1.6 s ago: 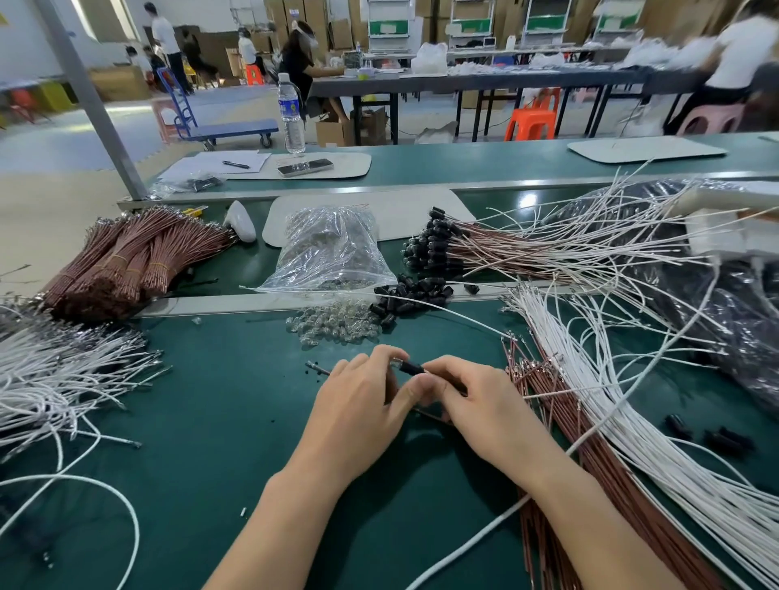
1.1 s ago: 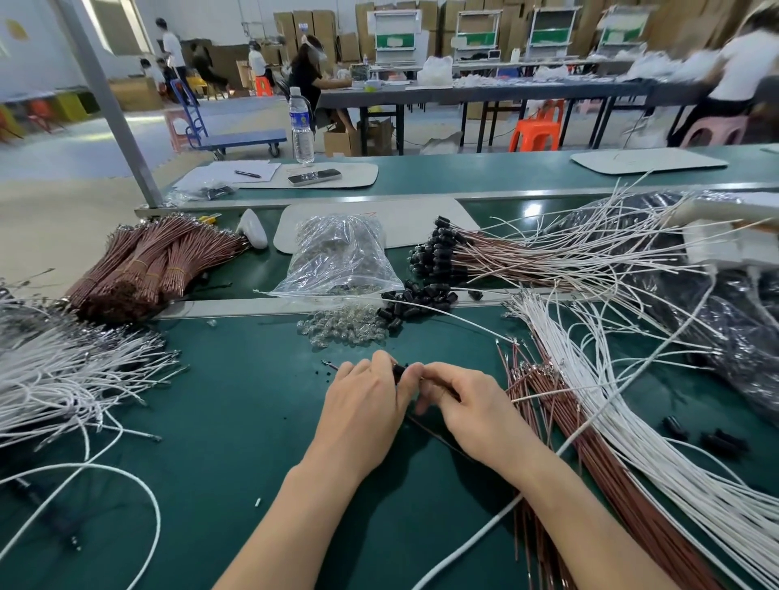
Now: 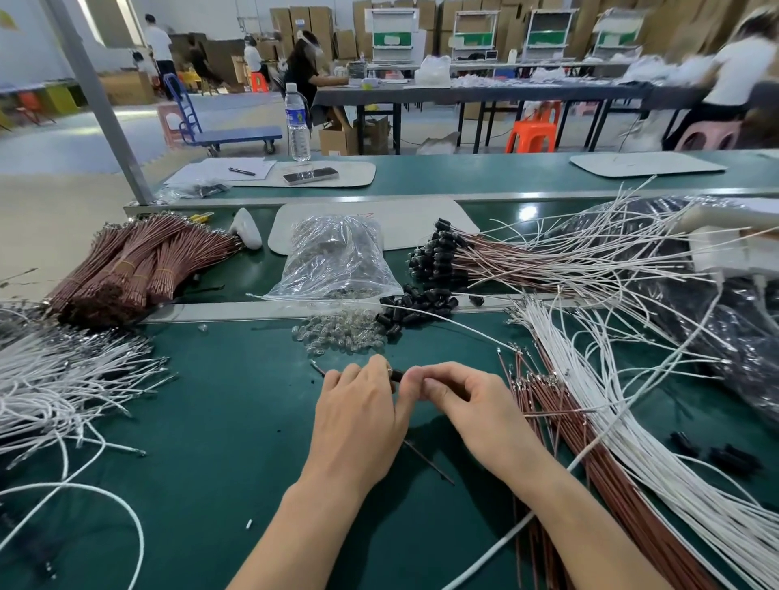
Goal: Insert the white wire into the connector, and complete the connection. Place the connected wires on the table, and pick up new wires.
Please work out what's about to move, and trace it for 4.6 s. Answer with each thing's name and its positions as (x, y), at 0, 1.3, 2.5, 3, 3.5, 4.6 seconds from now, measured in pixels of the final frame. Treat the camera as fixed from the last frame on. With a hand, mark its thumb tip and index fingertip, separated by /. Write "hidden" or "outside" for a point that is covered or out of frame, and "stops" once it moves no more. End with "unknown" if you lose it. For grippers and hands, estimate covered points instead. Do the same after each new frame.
black connector with white and brown wires: (436, 384) (539, 154) hidden hidden hidden hidden
brown wire: (405, 442) (405, 442) (375, 444) (333, 388) (302, 367) (403, 362)
left hand: (414, 365)/(389, 396) (449, 170)/(457, 190) (380, 399)/(386, 409) (356, 366)/(370, 364) (329, 350)/(339, 346) (387, 380)/(390, 378)
right hand: (419, 381)/(407, 377) (593, 143)/(585, 120) (536, 393)/(519, 354) (446, 347)/(435, 325) (386, 332)/(397, 319) (464, 357)/(454, 343)

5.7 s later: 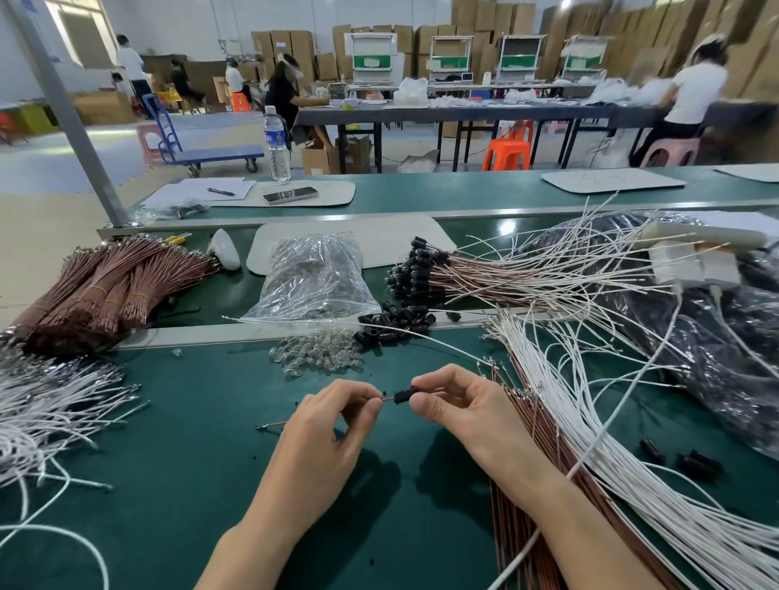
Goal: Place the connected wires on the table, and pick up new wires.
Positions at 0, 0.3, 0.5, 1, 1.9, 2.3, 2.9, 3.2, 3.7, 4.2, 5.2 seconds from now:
brown wire: (383, 398) (390, 387) (399, 399) (406, 394) (538, 327) (485, 341) (464, 358) (450, 364) (439, 366) stops
black connector: (405, 394) (423, 378) (398, 400) (392, 399) (552, 326) (496, 338) (476, 351) (462, 356) (452, 360) (454, 359) (436, 371)
white wire: (368, 324) (368, 324) (368, 324) (368, 324) (388, 317) (349, 363) (332, 424) (330, 425) (324, 422) stops
left hand: (376, 407)/(379, 404) (372, 404)/(374, 398) (380, 413)/(384, 407) (381, 415)/(386, 405) (433, 324)/(431, 322) (383, 359)/(380, 353) (403, 406)/(401, 405) (401, 405)/(399, 405) (391, 392)/(388, 399) (395, 398)/(394, 407) (399, 400)/(399, 407)
right hand: (409, 400)/(411, 385) (428, 383)/(429, 373) (404, 407)/(405, 394) (396, 404)/(399, 395) (559, 327)/(556, 316) (505, 341)/(502, 327) (481, 350)/(476, 337) (468, 356)/(464, 342) (460, 362)/(452, 348) (464, 361)/(456, 348) (444, 371)/(436, 358)

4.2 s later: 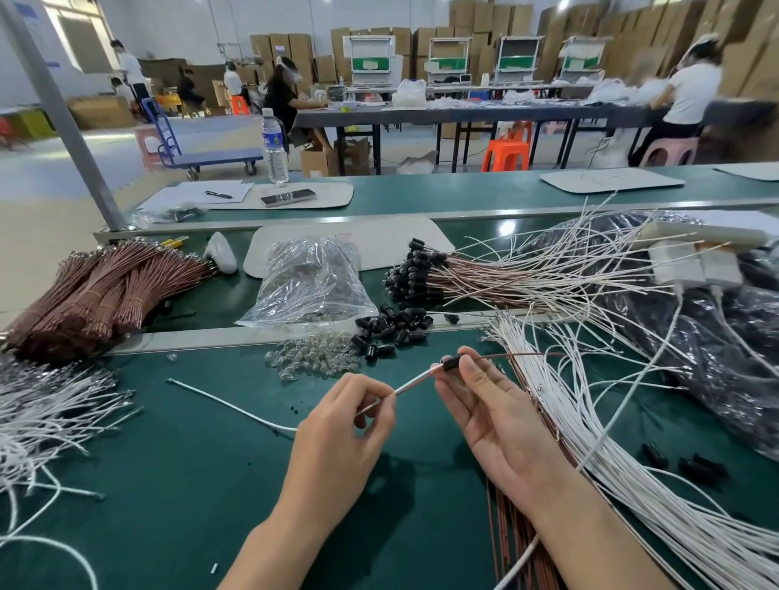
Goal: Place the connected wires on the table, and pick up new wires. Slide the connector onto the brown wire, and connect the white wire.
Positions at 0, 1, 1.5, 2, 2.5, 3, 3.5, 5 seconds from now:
brown wire: (441, 367) (441, 370) (430, 390) (425, 388) (430, 388) (422, 393) (423, 377) (481, 374)
black connector: (452, 362) (433, 375) (408, 396) (404, 392) (405, 393) (391, 397) (375, 386) (438, 386)
white wire: (319, 427) (321, 423) (319, 426) (340, 415) (403, 393) (478, 373) (466, 354) (510, 369)
left hand: (391, 403)/(391, 412) (396, 405)/(396, 412) (408, 412)/(404, 390) (397, 407)/(399, 392) (395, 408)/(399, 394) (380, 405)/(383, 392) (365, 396)/(368, 384) (381, 391)/(396, 393)
right hand: (461, 364)/(453, 352) (442, 375)/(433, 362) (419, 388)/(410, 379) (443, 371)/(434, 368) (534, 335)/(528, 331) (628, 327)/(624, 327) (444, 374)/(432, 393) (417, 390)/(418, 378)

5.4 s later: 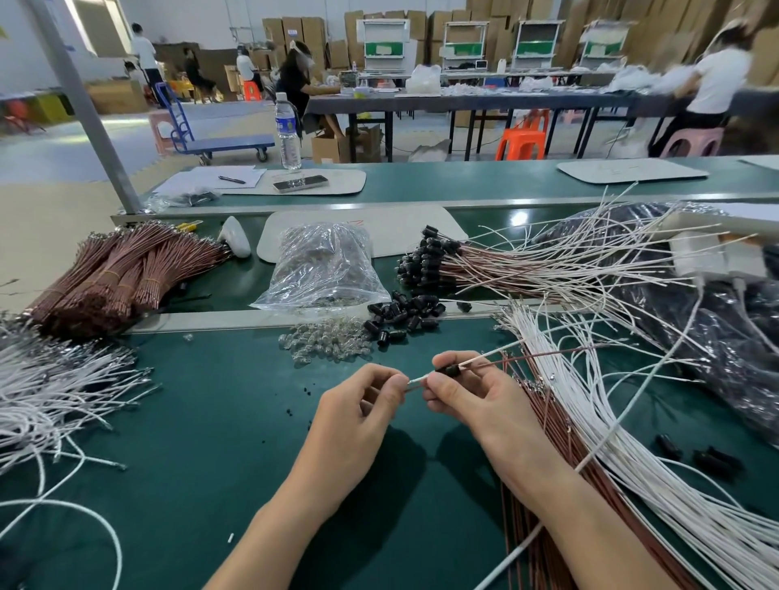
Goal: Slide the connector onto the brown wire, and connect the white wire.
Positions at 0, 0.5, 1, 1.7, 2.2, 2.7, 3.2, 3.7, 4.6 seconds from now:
brown wire: (489, 362) (490, 355) (483, 347) (495, 342) (495, 354) (497, 354) (497, 354) (503, 352) (508, 354)
black connector: (448, 370) (452, 364) (454, 359) (466, 356) (465, 362) (466, 366) (466, 365) (475, 360) (482, 360)
white wire: (514, 343) (508, 329) (508, 329) (513, 325) (507, 332) (507, 334) (508, 333) (511, 331) (515, 329)
left hand: (402, 378)/(409, 387) (393, 371)/(397, 402) (398, 375)/(398, 404) (400, 375)/(409, 393) (412, 387)/(418, 393) (414, 392)/(416, 397) (414, 392)/(416, 397) (348, 359)/(349, 349) (320, 365)/(316, 344)
right hand: (430, 377)/(431, 363) (433, 375)/(435, 350) (434, 377)/(439, 339) (443, 372)/(447, 339) (417, 382)/(405, 375) (421, 384)/(413, 388) (419, 386)/(411, 379) (427, 378)/(418, 375) (436, 373)/(427, 374)

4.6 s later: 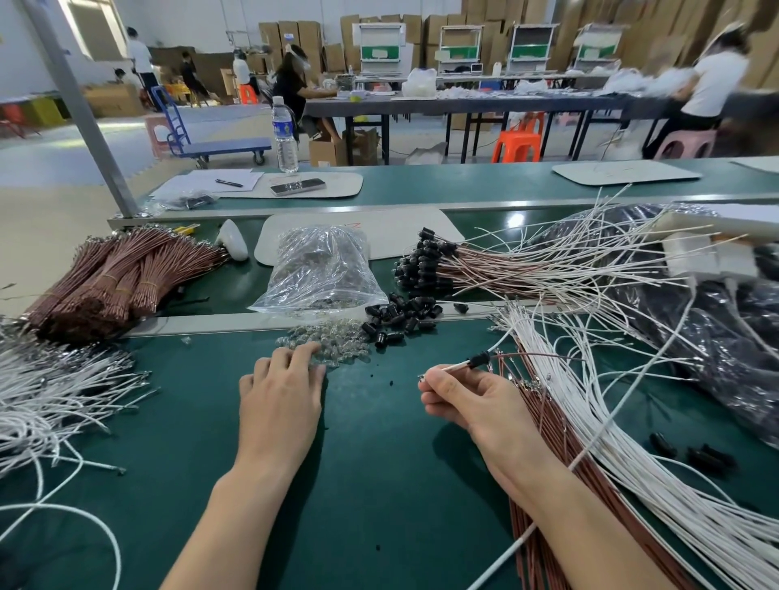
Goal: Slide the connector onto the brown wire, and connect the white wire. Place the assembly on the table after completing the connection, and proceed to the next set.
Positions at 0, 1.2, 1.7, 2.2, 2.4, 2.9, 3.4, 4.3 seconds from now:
left hand: (318, 367)/(314, 346) (409, 389)/(411, 379) (413, 391)/(412, 382) (411, 389)/(418, 371) (411, 390)/(416, 370) (409, 391)/(411, 369) (415, 396)/(412, 363) (415, 399)/(412, 386)

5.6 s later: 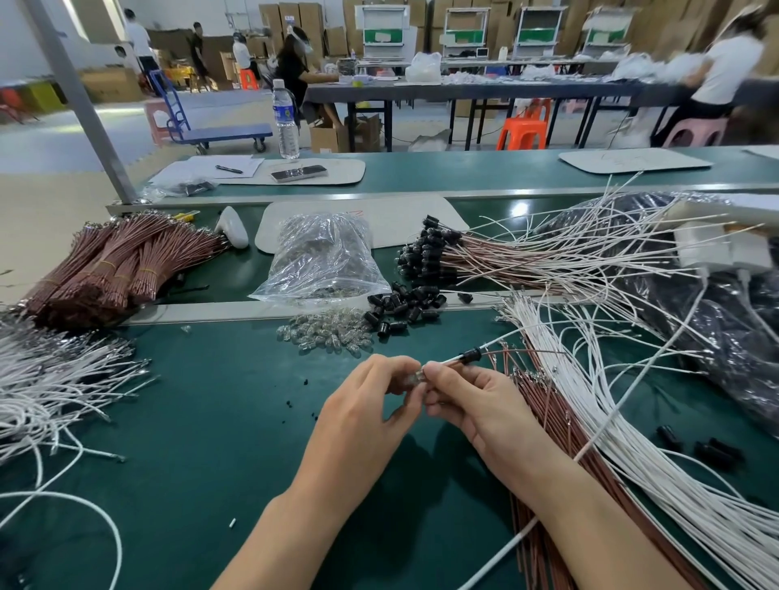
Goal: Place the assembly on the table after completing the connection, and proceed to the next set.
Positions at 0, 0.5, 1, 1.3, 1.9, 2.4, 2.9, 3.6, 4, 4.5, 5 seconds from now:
brown wire: (497, 349) (483, 344) (484, 355) (485, 357) (486, 361) (478, 368) (474, 368) (470, 372) stops
black connector: (470, 355) (450, 346) (427, 366) (422, 371) (410, 371) (392, 377) (389, 370) (388, 368) (384, 371) (379, 374) (388, 372)
white wire: (517, 331) (513, 336) (510, 332) (507, 331) (512, 350) (508, 358) (504, 358) stops
small clear plastic insert: (415, 378) (398, 362) (407, 372) (411, 374) hidden hidden hidden hidden hidden hidden hidden
left hand: (420, 390)/(420, 373) (402, 371)/(402, 364) (414, 382)/(415, 367) (414, 387)/(414, 367) (424, 379)/(421, 367) (406, 372)/(398, 392) (402, 362)/(395, 395) (401, 364)/(378, 384) (400, 365)/(378, 397) (390, 364)/(379, 394) (405, 372)/(394, 390)
right hand: (429, 367)/(415, 374) (472, 338)/(444, 338) (441, 356)/(420, 359) (436, 361)/(414, 366) (428, 367)/(429, 356) (423, 371)/(416, 368) (420, 368)/(409, 362) (414, 362)/(400, 368) (412, 365)/(397, 365) (408, 372)/(389, 373) (416, 366)/(391, 370)

